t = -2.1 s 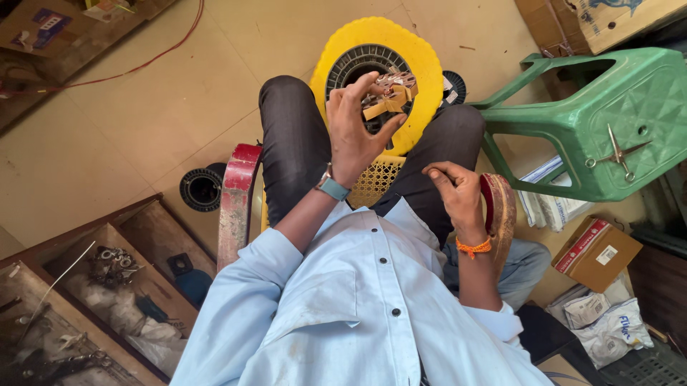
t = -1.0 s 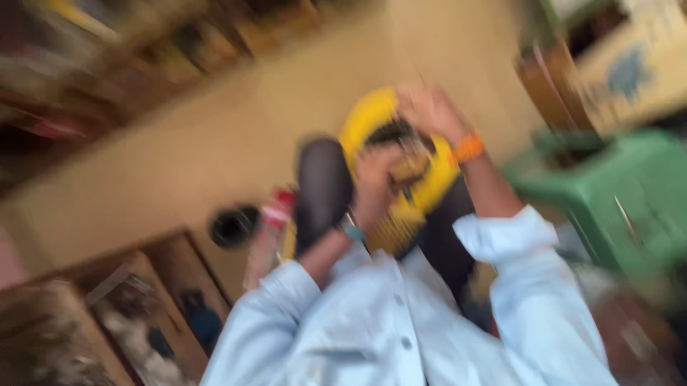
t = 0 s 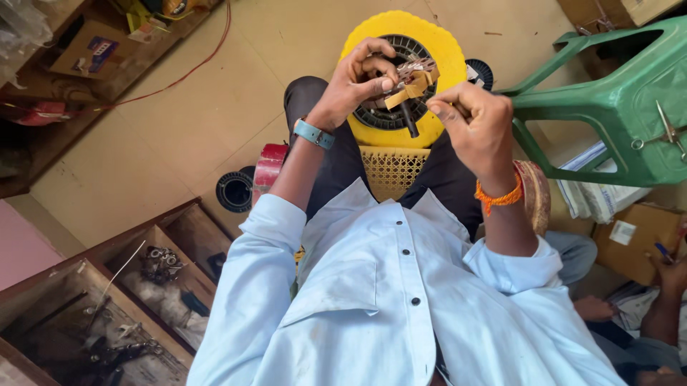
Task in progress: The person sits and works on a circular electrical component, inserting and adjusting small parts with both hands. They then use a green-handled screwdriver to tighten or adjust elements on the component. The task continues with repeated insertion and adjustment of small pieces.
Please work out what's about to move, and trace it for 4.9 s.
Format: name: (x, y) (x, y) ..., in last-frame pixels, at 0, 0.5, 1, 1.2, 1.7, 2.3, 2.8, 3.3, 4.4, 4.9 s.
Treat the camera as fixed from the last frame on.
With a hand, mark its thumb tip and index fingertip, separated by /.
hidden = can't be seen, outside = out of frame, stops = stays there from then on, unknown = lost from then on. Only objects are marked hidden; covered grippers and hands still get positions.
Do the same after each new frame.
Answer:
round slotted motor stator: (403, 84) (406, 79) (410, 81) (410, 82) (415, 78) (411, 79) (414, 78) (417, 85) (418, 79) (412, 77)
left hand: (395, 80)/(393, 52) (407, 74)/(407, 56) (415, 101)/(408, 68) (406, 99)/(408, 73) (417, 100)/(406, 67) (398, 80)/(390, 53) (406, 78)/(401, 62) (426, 106)/(414, 64) (420, 96)/(416, 66) (412, 81)/(386, 58)
right hand: (432, 100)/(438, 103) (445, 124)/(445, 128) (459, 128)/(461, 131) (473, 91)/(477, 94) (409, 13)/(413, 8) (423, 86)/(431, 81) (443, 107)/(449, 109) (456, 117)/(456, 117) (457, 60)/(461, 52) (400, 38)/(399, 29)

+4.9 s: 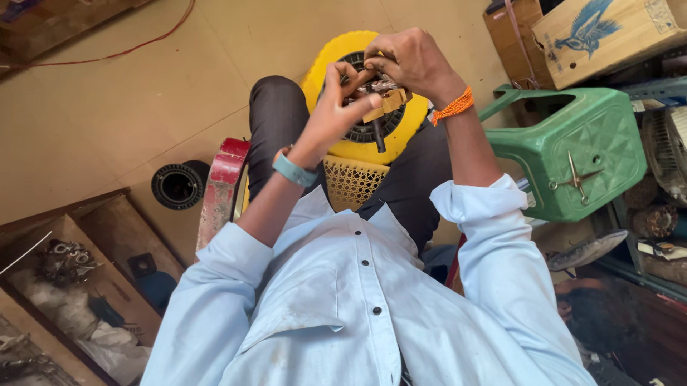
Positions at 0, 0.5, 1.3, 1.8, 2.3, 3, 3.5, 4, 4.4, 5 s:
left hand: (377, 102)/(356, 76) (366, 99)/(356, 83) (385, 126)/(373, 96) (381, 118)/(399, 89) (389, 128)/(394, 91) (384, 121)/(387, 82) (376, 119)/(385, 93) (378, 119)/(386, 94) (375, 120)/(386, 95) (381, 118)/(382, 92)
right hand: (370, 60)/(370, 52) (397, 115)/(404, 113) (392, 153)/(393, 155) (429, 98)/(432, 97) (408, 79)/(405, 76) (406, 151)/(407, 149) (412, 148)/(413, 148) (417, 140)/(418, 140) (436, 100)/(435, 93) (365, 77)/(356, 71)

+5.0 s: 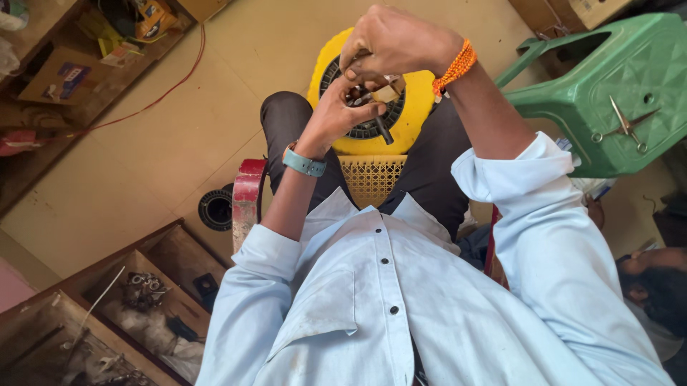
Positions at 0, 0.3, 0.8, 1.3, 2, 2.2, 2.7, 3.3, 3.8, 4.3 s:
left hand: (385, 109)/(382, 82) (383, 111)/(378, 88) (383, 114)/(370, 94) (381, 108)/(363, 93) (384, 110)/(391, 82) (385, 111)/(393, 82) (382, 108)/(388, 78) (355, 105)/(357, 104) (362, 100)/(363, 96) (391, 117)/(386, 82)
right hand: (357, 72)/(347, 68) (368, 96)/(369, 86) (386, 127)/(389, 127) (389, 122)/(389, 119) (423, 80)/(417, 74) (400, 73)/(396, 66) (378, 63)/(372, 56) (388, 119)/(392, 111) (397, 156)/(396, 156) (446, 106)/(445, 105)

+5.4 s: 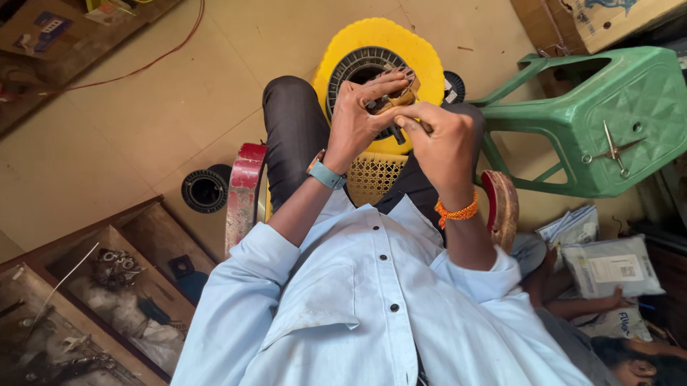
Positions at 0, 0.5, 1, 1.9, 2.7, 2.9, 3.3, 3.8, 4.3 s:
round slotted motor stator: (389, 92) (392, 91) (383, 91) (383, 95) (386, 108) (385, 107) (391, 89) (391, 94) (382, 71)
left hand: (404, 111)/(402, 83) (387, 108)/(406, 74) (388, 92)/(380, 90) (379, 88)/(371, 86) (346, 107)/(346, 101) (348, 91)/(348, 86) (397, 99)/(389, 93) (389, 101)/(381, 100) (345, 153)/(349, 115)
right hand: (402, 118)/(402, 110) (408, 109)/(402, 106) (390, 114)/(387, 115) (398, 122)/(399, 127) (411, 141)/(411, 138) (427, 140)/(429, 137) (460, 138)/(459, 140) (457, 138)/(455, 140) (430, 106)/(432, 77)

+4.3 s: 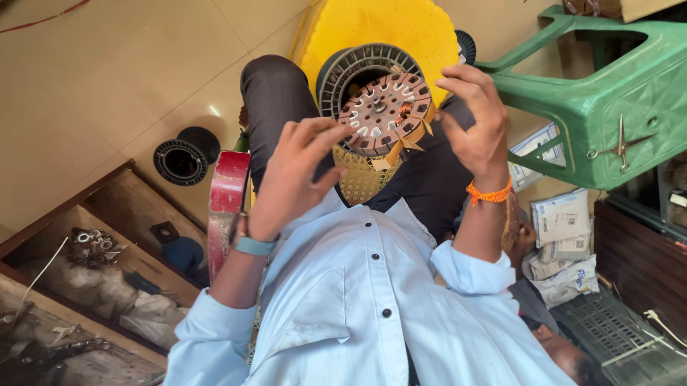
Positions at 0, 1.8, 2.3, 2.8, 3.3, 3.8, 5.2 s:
round slotted motor stator: (385, 113) (385, 113) (385, 113) (385, 113) (385, 113) (385, 113) (395, 80)
green-handled screwdriver: hidden hidden hidden hidden (385, 192) (559, 177) (480, 97)

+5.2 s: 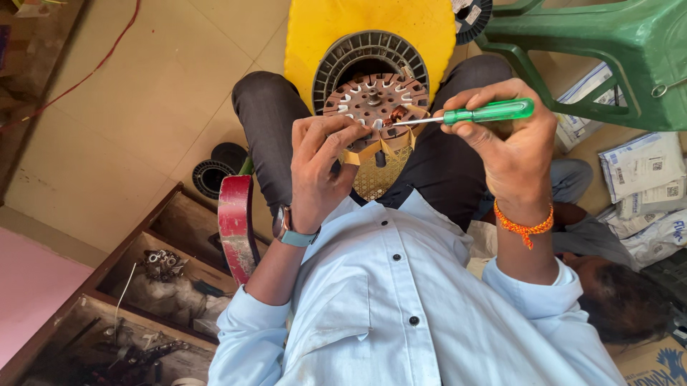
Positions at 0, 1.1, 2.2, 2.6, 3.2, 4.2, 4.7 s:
green-handled screwdriver: (472, 115) (465, 136) (429, 167) (433, 149) (438, 152) (448, 154) (422, 147)
left hand: (349, 157)/(362, 128) (352, 159)/(362, 129) (351, 158)/(363, 127) (351, 155)/(369, 125) (354, 149)/(371, 124) (349, 150)/(364, 123) (351, 149)/(377, 106)
right hand: (455, 123)/(473, 106) (443, 140)/(464, 127) (412, 163)/(427, 155) (414, 144)/(426, 132) (421, 148)/(436, 139) (426, 150)/(443, 139) (405, 139)/(408, 129)

